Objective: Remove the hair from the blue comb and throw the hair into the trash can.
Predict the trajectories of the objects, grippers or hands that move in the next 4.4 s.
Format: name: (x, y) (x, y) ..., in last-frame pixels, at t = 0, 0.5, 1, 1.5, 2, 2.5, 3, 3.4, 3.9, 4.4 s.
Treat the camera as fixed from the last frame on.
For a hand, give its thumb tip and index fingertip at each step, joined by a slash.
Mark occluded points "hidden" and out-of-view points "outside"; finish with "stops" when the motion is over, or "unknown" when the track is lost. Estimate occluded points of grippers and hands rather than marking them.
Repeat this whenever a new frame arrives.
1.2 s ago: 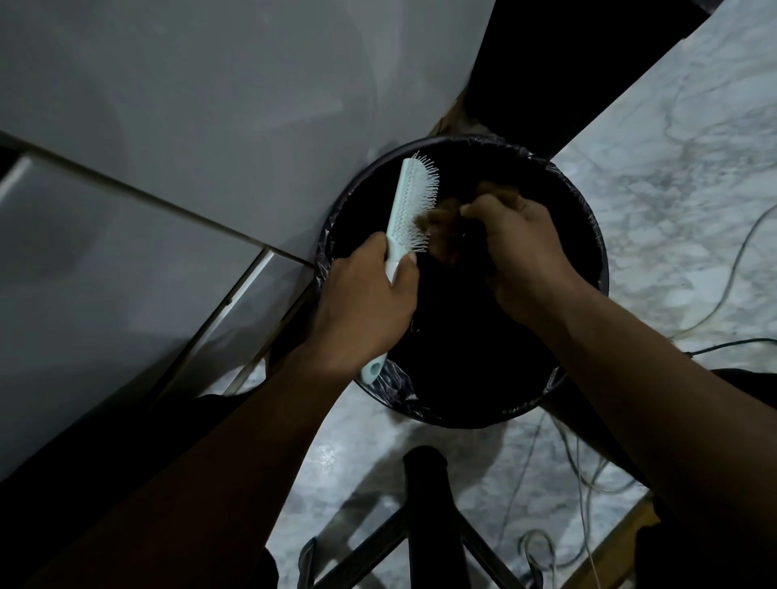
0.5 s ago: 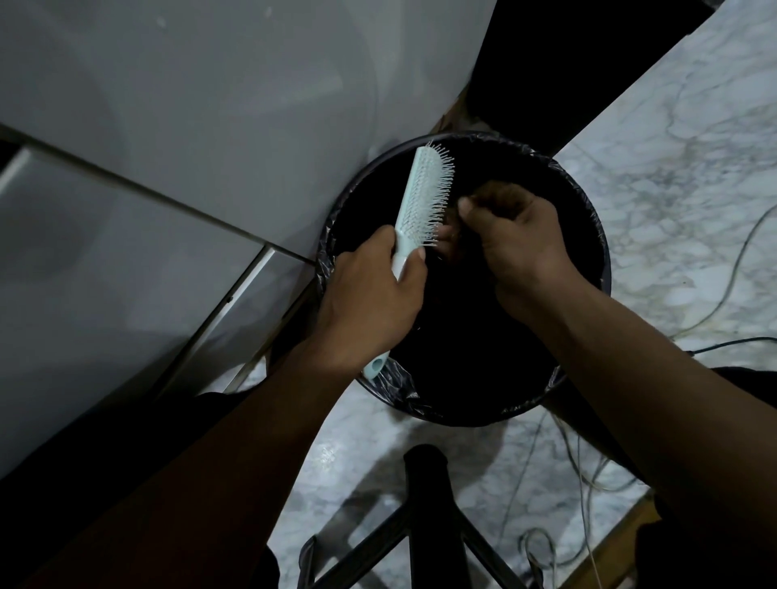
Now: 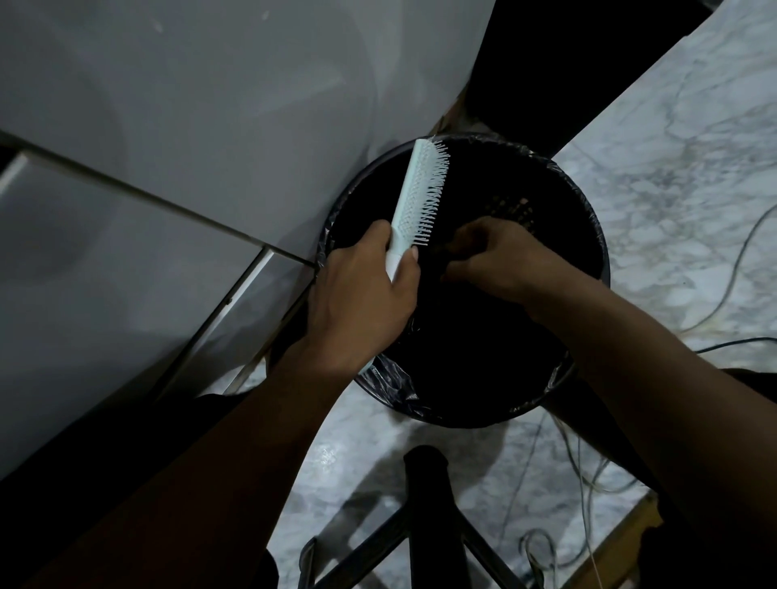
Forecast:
light blue comb: (407, 227) (425, 218) (398, 218) (421, 237) (409, 223) (441, 235) (400, 221) (414, 237) (424, 235) (447, 259)
left hand: (416, 243)/(389, 261) (431, 242)/(404, 260) (407, 234)/(380, 259) (429, 251)/(411, 274) (422, 237)/(395, 268) (443, 253)/(416, 280) (407, 235)/(379, 264) (421, 251)/(396, 274) (433, 249)/(423, 275) (450, 267)/(437, 296)
right hand: (440, 271)/(450, 243) (441, 245)/(434, 259) (477, 259)/(480, 281) (438, 202)/(434, 216) (522, 170)/(493, 206) (525, 130)/(458, 181) (483, 176)/(491, 234) (441, 189)/(452, 209) (500, 172)/(484, 198) (516, 159)/(495, 189)

